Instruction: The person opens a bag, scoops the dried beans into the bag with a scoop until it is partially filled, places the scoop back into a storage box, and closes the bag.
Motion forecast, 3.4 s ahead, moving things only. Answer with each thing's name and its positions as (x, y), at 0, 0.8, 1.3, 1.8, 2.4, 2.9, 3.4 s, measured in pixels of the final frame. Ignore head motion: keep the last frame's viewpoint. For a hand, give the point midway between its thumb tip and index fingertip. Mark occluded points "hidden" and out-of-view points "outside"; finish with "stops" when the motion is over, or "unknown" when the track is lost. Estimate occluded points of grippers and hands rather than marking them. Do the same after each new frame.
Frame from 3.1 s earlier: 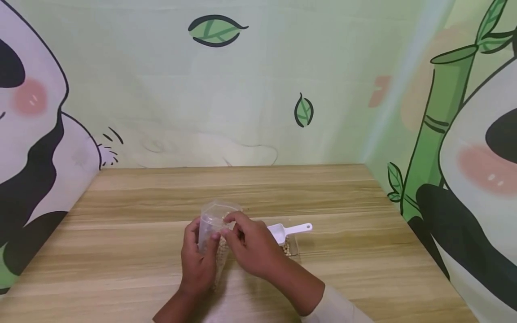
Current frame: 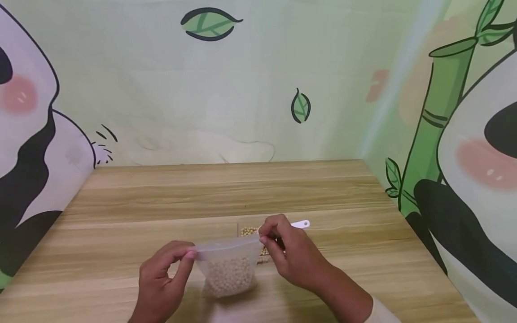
clear zip bag of dried beans: (229, 267) (227, 270) (228, 273) (226, 274) (213, 276) (198, 264) (202, 251)
left hand: (198, 245) (205, 245) (220, 244) (222, 248) (209, 248) (191, 226) (185, 213)
right hand: (258, 230) (247, 241) (236, 244) (232, 248) (228, 248) (239, 236) (262, 223)

